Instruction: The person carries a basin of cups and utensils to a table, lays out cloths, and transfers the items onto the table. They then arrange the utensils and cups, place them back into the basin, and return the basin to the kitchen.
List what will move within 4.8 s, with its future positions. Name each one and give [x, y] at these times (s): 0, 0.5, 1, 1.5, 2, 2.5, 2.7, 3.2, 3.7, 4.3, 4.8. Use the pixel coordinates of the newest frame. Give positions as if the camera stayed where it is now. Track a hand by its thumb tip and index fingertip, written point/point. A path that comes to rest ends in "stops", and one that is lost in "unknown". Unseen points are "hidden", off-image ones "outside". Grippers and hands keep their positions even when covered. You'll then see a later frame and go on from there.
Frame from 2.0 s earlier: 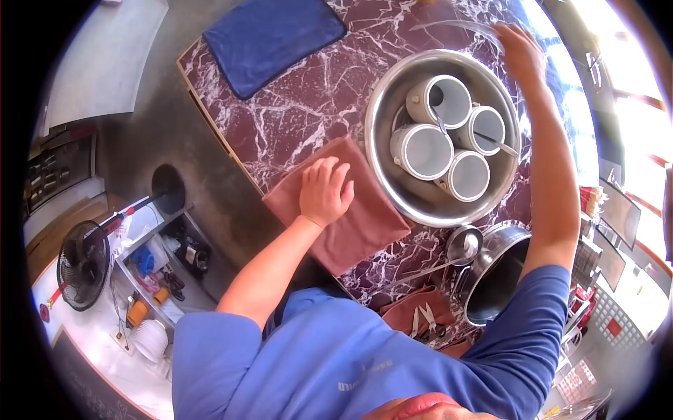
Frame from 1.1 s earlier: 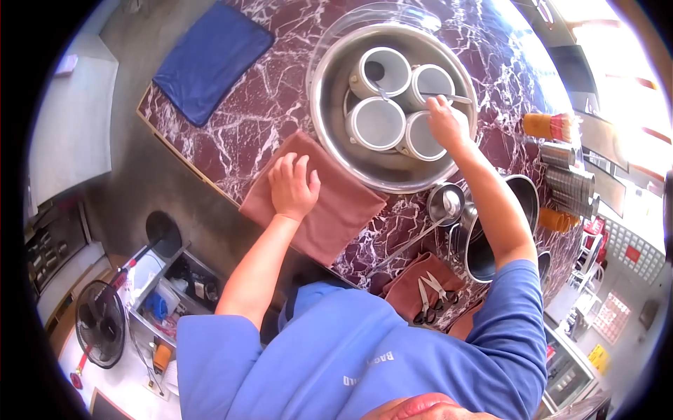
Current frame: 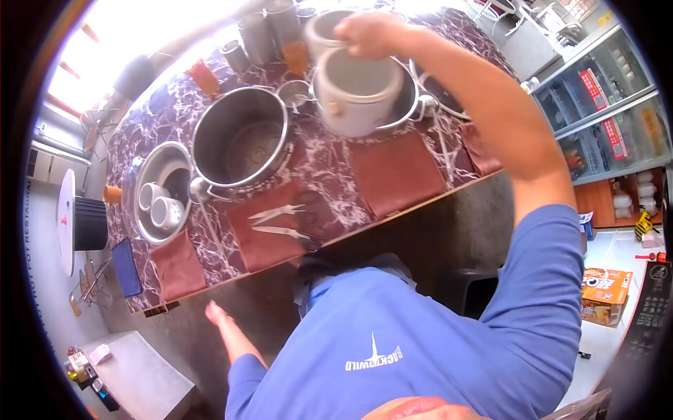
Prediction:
pair of white ceramic cups with a knife: [349, 71] [514, 103] [533, 131] [544, 139] [539, 114] [503, 72] [473, 67] [447, 81] hidden hidden hidden
black perforated disc: hidden [454, 82] [455, 86] [463, 75] [474, 71] [500, 47] [500, 47] hidden hidden hidden hidden
left hand: [209, 301]/[209, 304] [313, 150]/[308, 144] [432, 86]/[428, 87] [434, 72]/[428, 71] [468, 106]/[468, 104] [455, 124]/[454, 122] [421, 191]/[418, 192] [447, 314]/[447, 314] [354, 339]/[355, 337] [321, 357]/[325, 355] [188, 322]/[189, 321]
right hand: [355, 48]/[350, 41] [526, 102]/[525, 95] [545, 128]/[543, 122] [557, 134]/[554, 128] [550, 112]/[547, 107] [502, 79]/[500, 74] [463, 76]/[460, 74] [445, 82]/[440, 73] [407, 64]/[408, 58] [164, 199]/[159, 195] [156, 201]/[155, 201]

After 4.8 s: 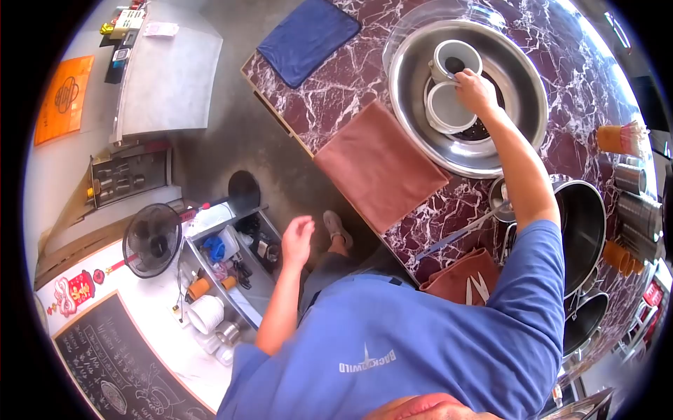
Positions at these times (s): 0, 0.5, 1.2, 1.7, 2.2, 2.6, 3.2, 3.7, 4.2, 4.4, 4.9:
pair of white ceramic cups with a spoon: [453, 86] [534, 136] [506, 300] [509, 295] [497, 246] [475, 109] [456, 76] [460, 80] [460, 80] [460, 80] hidden
black perforated disc: [473, 118] [465, 100] [470, 107] [493, 94] [457, 93] [462, 104] [462, 104] [462, 104] [462, 104] hidden hidden
left hand: [311, 224]/[311, 219] [432, 84]/[428, 82] [437, 75]/[434, 73] [464, 89]/[466, 89] [449, 114]/[451, 110] [385, 55]/[388, 36] [334, 59]/[329, 47] [311, 43]/[309, 31] [288, 64]/[284, 54] [242, 138]/[240, 134] [205, 199]/[209, 201]
right hand: [461, 86]/[459, 81] [551, 153]/[555, 136] [514, 327]/[528, 317] [517, 317]/[531, 308] [514, 260]/[524, 248] [486, 109]/[492, 101] [459, 75]/[465, 70] [408, 128]/[430, 112] [368, 174]/[391, 158] [347, 198]/[357, 179] [278, 152]/[282, 148]

